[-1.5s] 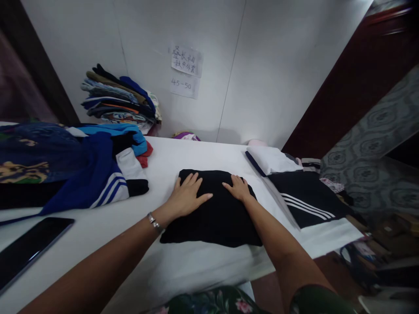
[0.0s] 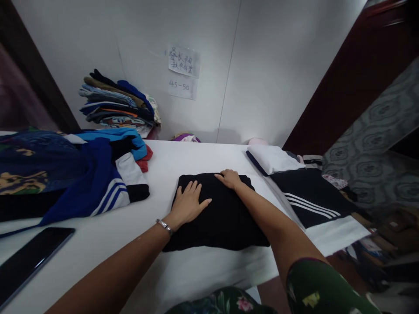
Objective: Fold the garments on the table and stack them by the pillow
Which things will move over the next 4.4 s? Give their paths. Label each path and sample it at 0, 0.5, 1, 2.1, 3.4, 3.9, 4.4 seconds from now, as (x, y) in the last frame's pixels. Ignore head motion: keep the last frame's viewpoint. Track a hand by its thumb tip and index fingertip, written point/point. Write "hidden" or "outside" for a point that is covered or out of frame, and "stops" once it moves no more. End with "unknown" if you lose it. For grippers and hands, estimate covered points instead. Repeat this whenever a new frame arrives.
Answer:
folded black garment: (215, 211) (215, 211) (215, 211) (218, 214) (220, 206) (286, 183) (317, 190)
left hand: (210, 199)/(202, 185) (209, 198)/(201, 184) (208, 197)/(199, 183) (195, 201)/(193, 201) unknown
right hand: (215, 174)/(220, 174) (224, 188)/(222, 179) (239, 235)/(238, 212) (274, 226)/(273, 221) (269, 211)/(267, 201) (350, 191)/(341, 186) unknown

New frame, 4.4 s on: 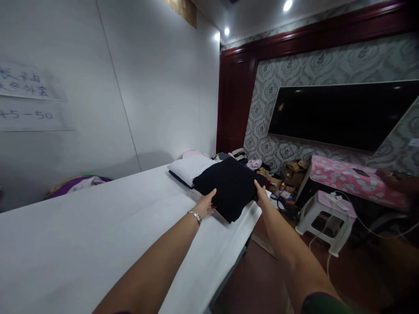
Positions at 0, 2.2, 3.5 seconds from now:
left hand: (218, 188)/(215, 194) (190, 244)/(195, 241) outside

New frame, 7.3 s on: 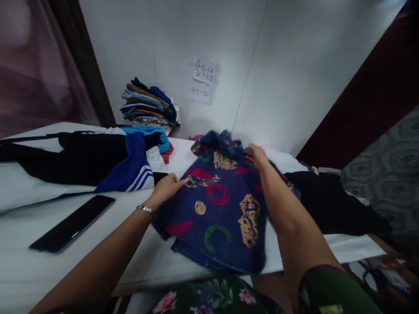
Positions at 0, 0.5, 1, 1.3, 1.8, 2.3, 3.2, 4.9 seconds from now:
patterned blue denim shirt: (217, 202) (211, 198) (212, 199) (212, 203) (211, 202) (200, 197) (180, 204) (115, 179)
left hand: (188, 179)/(180, 184) (172, 187)/(167, 188) (181, 194)/(185, 190) (172, 207)/(175, 198) (201, 212)/(200, 198) (178, 205)/(175, 190) unknown
right hand: (247, 146)/(246, 146) (246, 200)/(247, 194) (241, 208)/(243, 196) (263, 207)/(265, 198) (237, 201)/(237, 188) (243, 198)/(245, 187) (201, 211)/(192, 205) (296, 128)/(281, 120)

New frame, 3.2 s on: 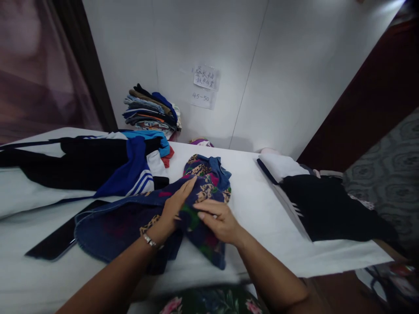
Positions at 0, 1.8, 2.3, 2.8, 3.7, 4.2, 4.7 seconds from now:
patterned blue denim shirt: (180, 209) (120, 178) (179, 193) (209, 202) (207, 204) (211, 202) (219, 210)
right hand: (201, 217)/(192, 211) (295, 133)/(280, 125) unknown

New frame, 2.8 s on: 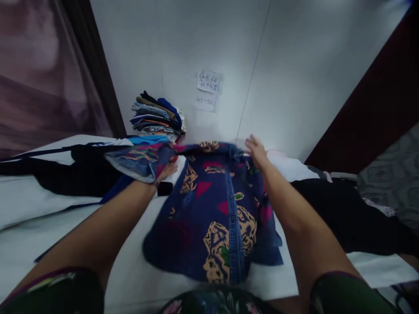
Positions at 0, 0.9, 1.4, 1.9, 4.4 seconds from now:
patterned blue denim shirt: (213, 208) (211, 209) (215, 208) (223, 216) (218, 212)
right hand: (248, 142)/(251, 137) (295, 211)/(295, 204) (271, 235)/(270, 222) (292, 246)/(287, 237) (295, 168)/(293, 161)

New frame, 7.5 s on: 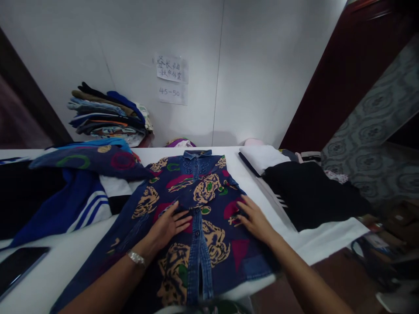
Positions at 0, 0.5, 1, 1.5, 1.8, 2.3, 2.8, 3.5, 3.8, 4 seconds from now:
patterned blue denim shirt: (193, 222) (193, 224) (172, 225) (167, 225) (173, 223) (167, 227) (167, 227) (168, 231) (173, 236) (175, 234)
left hand: (179, 203)/(183, 204) (178, 139)/(188, 139) (144, 121)/(153, 121) (151, 150)/(159, 154) (193, 204)/(192, 209) (201, 248)/(205, 251) (199, 266)/(202, 272) (185, 243)/(189, 235) (149, 185)/(146, 188) (140, 176)/(135, 179)
right hand: (239, 219)/(236, 205) (258, 230)/(256, 210) (197, 250)/(187, 233) (235, 237)/(230, 225) (234, 259)/(230, 234) (241, 263)/(229, 253) (241, 291)/(230, 290) (208, 269)/(204, 241) (201, 249)/(201, 225) (199, 253)/(198, 229)

